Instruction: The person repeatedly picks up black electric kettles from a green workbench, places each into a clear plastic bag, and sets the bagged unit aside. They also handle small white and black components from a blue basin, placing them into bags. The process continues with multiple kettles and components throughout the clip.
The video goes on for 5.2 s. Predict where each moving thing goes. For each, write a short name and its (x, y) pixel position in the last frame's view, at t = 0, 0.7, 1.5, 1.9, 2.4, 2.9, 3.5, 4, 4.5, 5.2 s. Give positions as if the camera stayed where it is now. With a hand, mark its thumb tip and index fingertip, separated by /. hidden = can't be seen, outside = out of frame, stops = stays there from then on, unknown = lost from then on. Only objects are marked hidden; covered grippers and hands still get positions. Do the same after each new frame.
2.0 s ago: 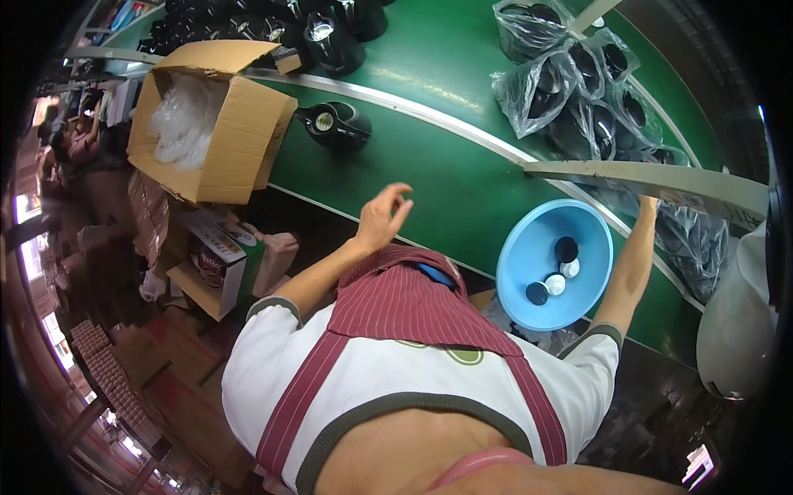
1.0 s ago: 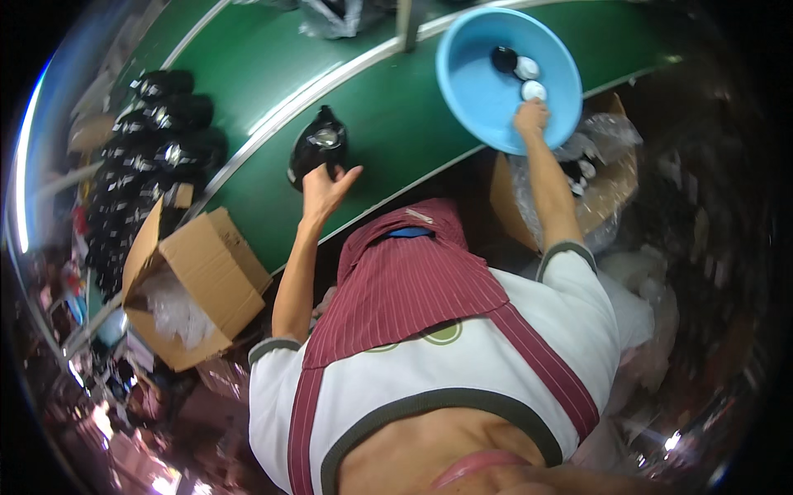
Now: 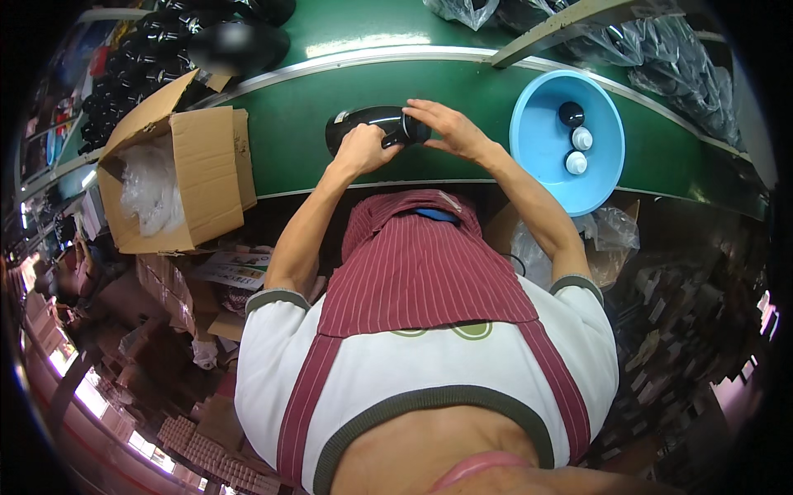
black kettle: (369, 130) (364, 134) (380, 106) (431, 89) (468, 99) (474, 112) (474, 119) (443, 155) (362, 151) (358, 145)
black and white lid: (416, 126) (409, 140) (447, 112) (464, 99) (491, 116) (514, 132) (507, 146) hidden hidden hidden
clear plastic bag: hidden hidden hidden hidden (185, 101) (315, 126) (291, 144) (308, 129) (307, 144) (322, 123)
clear plastic bag: hidden hidden hidden hidden (230, 87) (276, 113) stops
left hand: (399, 149)/(381, 146) (403, 151)/(397, 138) (348, 149)/(333, 141) (219, 133)/(216, 139) (219, 102)/(211, 99) (330, 147)/(328, 148) (294, 134)/(278, 127) (355, 158)/(333, 132) (321, 138)/(327, 143) (361, 160)/(357, 158)
right hand: (428, 143)/(407, 111) (414, 144)/(423, 106) (430, 101)/(435, 107) (461, 90)/(496, 83) (494, 104)/(523, 101) (498, 126)/(528, 124) (496, 137)/(528, 137) (477, 169)/(491, 173) (405, 150)/(402, 154) (410, 155)/(402, 159)

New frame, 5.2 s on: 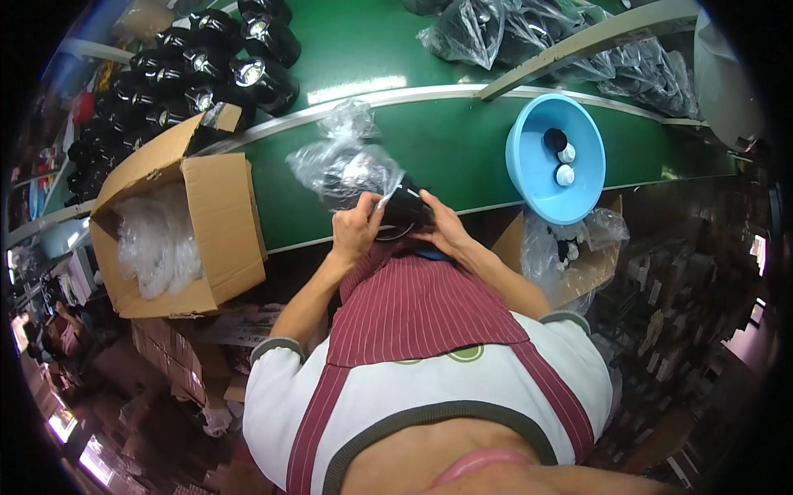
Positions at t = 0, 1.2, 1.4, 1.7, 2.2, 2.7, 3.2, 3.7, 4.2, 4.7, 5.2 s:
black kettle: (378, 188) (422, 5) stops
black kettle: (264, 84) (264, 84) (274, 89) (378, 133) (400, 151) (393, 159) (395, 161) (411, 177) (427, 177) (462, 171) (447, 173)
black and white lid: (555, 140) (555, 140) (555, 140) (548, 137) (498, 133) (439, 158) (444, 160) hidden hidden hidden hidden
clear plastic bag: (344, 168) (422, 7) stops
clear plastic bag: (348, 121) (348, 121) (348, 121) (348, 121) (348, 121) (348, 121) (348, 121) (348, 121) (315, 152) (356, 146) (339, 124)
left hand: (382, 203)/(378, 201) (291, 77)/(271, 92) (285, 78)/(266, 93) (379, 135)/(355, 114) (406, 174)/(395, 133) (414, 177)/(419, 137) (423, 176)/(427, 139) (443, 204)/(455, 179) (325, 159)/(324, 162) (335, 154)/(315, 152) (365, 153)/(362, 143)
right hand: (424, 193)/(413, 198) (463, 63)/(484, 40) (552, 134)/(558, 129) (543, 144)/(555, 125) (492, 154)/(506, 116) (452, 173)/(435, 144) (440, 178)/(450, 134) (461, 169)/(452, 195) (476, 181)/(466, 187) (509, 196)/(499, 192) (496, 198)/(482, 194)

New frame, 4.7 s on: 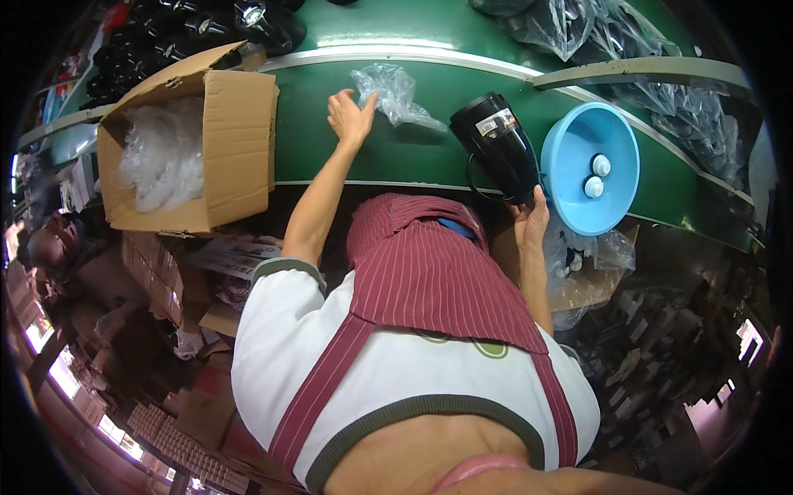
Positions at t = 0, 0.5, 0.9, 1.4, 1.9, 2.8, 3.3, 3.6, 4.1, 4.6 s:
black kettle: (497, 148) (481, 146) (477, 160) (439, 129) (423, 119) (506, 8) (528, 15) stops
black kettle: outside outside outside outside outside outside outside outside (419, 86) (416, 106)
black and white lid: (593, 187) (593, 187) (593, 187) (593, 187) (593, 187) (593, 187) (593, 187) (584, 178) (511, 95) (463, 106)
clear plastic bag: (394, 95) (382, 68) (397, 85) (374, 95) (408, 106) (502, 10) (525, 17) stops
left hand: (370, 98)/(350, 91) (402, 104)/(401, 94) (407, 98)/(406, 88) (386, 101)/(389, 103) (439, 149)/(450, 141) unknown
right hand: (537, 187)/(528, 181) (524, 186)/(510, 177) (518, 199)/(506, 189) (478, 155)/(470, 155) (466, 141)/(459, 145) (513, 16)/outside (581, 187)/(605, 195) (569, 180)/(598, 172) (506, 110)/(527, 120) (469, 128)/(463, 82)

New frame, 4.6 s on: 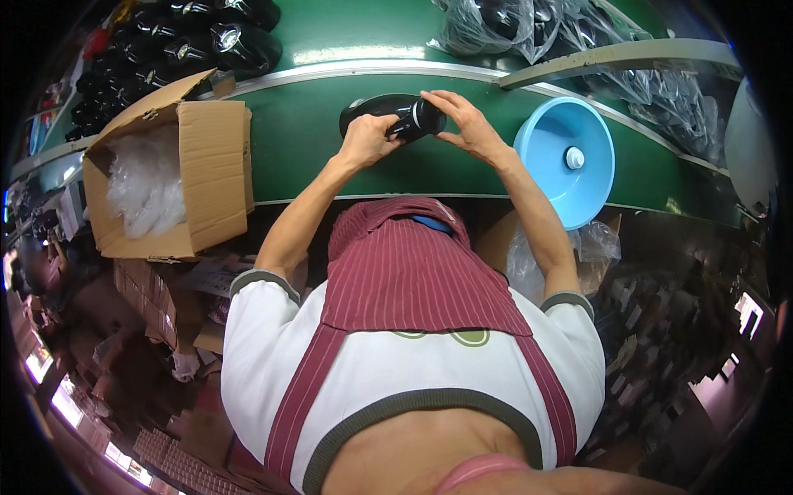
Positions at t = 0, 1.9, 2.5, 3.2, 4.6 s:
black kettle: (382, 120) (460, 111) (479, 121) (457, 138) (388, 95)
black and white lid: (428, 116) (468, 117) hidden hidden hidden
clear plastic bag: hidden hidden (290, 84) (341, 99) (344, 58)
left hand: (399, 138)/(392, 130) (159, 151)/(150, 152) (344, 105)/(352, 103) (373, 122)/(357, 97) (382, 92)/(376, 92)
right hand: (435, 137)/(426, 92) (455, 125)/(479, 92) (478, 117)/(508, 94) (500, 150)/(512, 141) (428, 107)/(412, 115)

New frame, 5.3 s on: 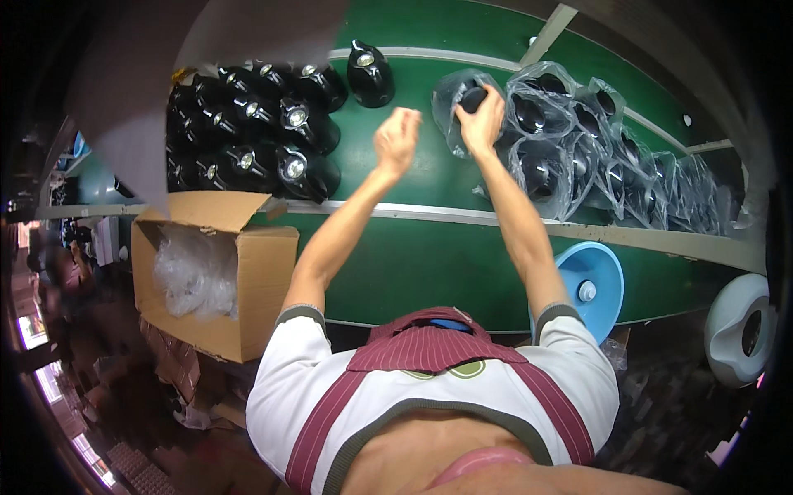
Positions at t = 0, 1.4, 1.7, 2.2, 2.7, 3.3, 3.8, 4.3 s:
black kettle: (468, 109) (471, 90) stops
black kettle: (369, 74) (419, 262) (423, 255) (405, 271) (410, 271) (415, 275) (418, 282) (467, 294)
black and white lid: (473, 99) (488, 78) hidden hidden hidden hidden hidden hidden
black and white lid: (586, 291) (583, 278) (480, 245) (450, 260) (454, 268) (463, 266) (486, 275) (509, 284)
clear plastic bag: (463, 111) (470, 89) stops
left hand: (420, 119)/(414, 115) (417, 276)/(397, 270) (425, 268)/(407, 260) (424, 282)/(416, 271) (427, 281)/(424, 270) (435, 285)/(428, 279) (445, 301)/(442, 304) (212, 265)/(199, 258)
right hand: (455, 105)/(486, 87) (573, 276)/(587, 273) (485, 267)/(496, 267) (450, 283)/(456, 243) (460, 286)/(453, 257) (453, 280)/(465, 259) (463, 268)/(460, 285) (488, 288)/(518, 274)

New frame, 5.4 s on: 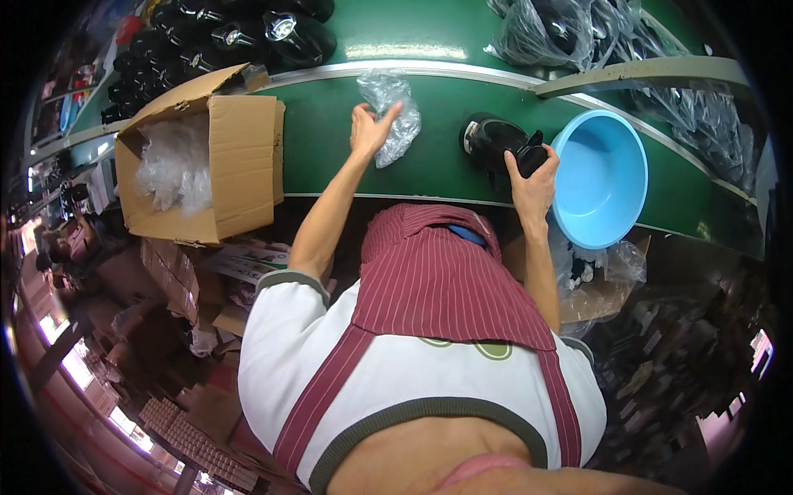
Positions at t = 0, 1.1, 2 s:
black kettle: (498, 145) (488, 173) (438, 130)
clear plastic bag: (392, 115) (438, 106) (431, 94)
left hand: (394, 110)/(366, 109) (432, 147)/(435, 134) (463, 167)/(470, 155)
right hand: (508, 153)/(546, 146) (531, 211)/(510, 196) (482, 157)/(469, 158)

